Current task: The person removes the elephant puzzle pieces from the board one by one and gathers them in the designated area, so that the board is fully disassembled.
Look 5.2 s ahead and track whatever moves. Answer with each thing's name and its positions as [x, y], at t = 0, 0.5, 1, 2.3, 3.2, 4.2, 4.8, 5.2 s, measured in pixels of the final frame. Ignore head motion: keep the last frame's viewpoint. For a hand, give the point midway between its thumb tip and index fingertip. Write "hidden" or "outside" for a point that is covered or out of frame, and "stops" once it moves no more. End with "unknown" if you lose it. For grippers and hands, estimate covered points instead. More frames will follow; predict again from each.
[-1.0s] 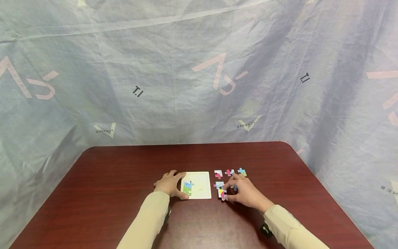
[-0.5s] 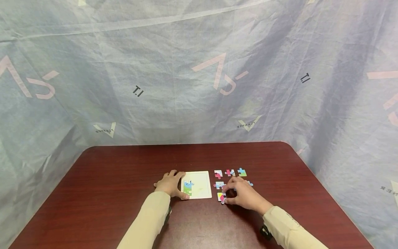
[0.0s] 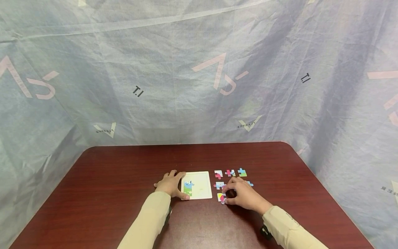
right hand: [226, 198] [225, 191] [216, 182] [194, 185] [194, 185] stops

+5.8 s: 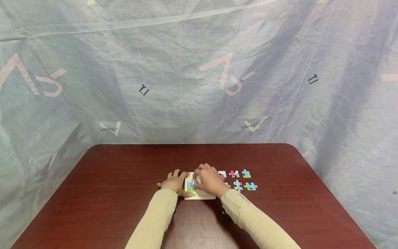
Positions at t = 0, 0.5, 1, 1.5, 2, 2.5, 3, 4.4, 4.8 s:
light blue puzzle piece: [192, 184] [192, 185] [196, 182] [197, 182] [200, 183] [200, 184] [202, 181] [237, 189] [239, 196]
right hand: [195, 184] [196, 183] [200, 179] [200, 184] [204, 185] [204, 185] [206, 182] [240, 190] [243, 197]

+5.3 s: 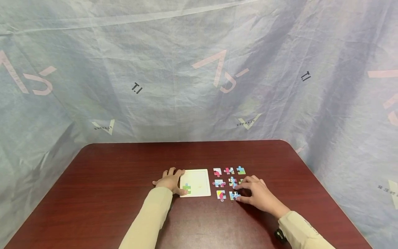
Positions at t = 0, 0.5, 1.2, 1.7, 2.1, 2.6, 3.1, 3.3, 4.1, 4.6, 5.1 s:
green corner puzzle piece: [187, 188] [187, 188] [187, 188] [187, 188] [187, 188] [187, 188] [187, 188] [187, 188] [193, 184] stops
right hand: [238, 194] [229, 186] [213, 184] [203, 182] [196, 186] [192, 189] [192, 190] [192, 190] [197, 187] stops

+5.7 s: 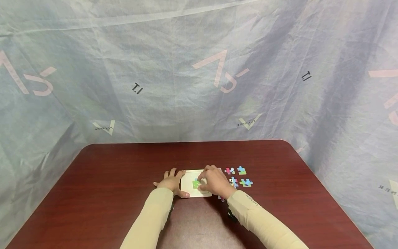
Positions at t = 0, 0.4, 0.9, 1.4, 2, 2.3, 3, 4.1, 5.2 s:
green corner puzzle piece: [197, 183] [201, 181] [206, 179] [216, 179] [225, 180] [230, 181] [240, 185] [249, 193] [250, 195]
right hand: [200, 185] [204, 183] [210, 181] [220, 180] [230, 181] [234, 182] [244, 186] [253, 195] [252, 188]

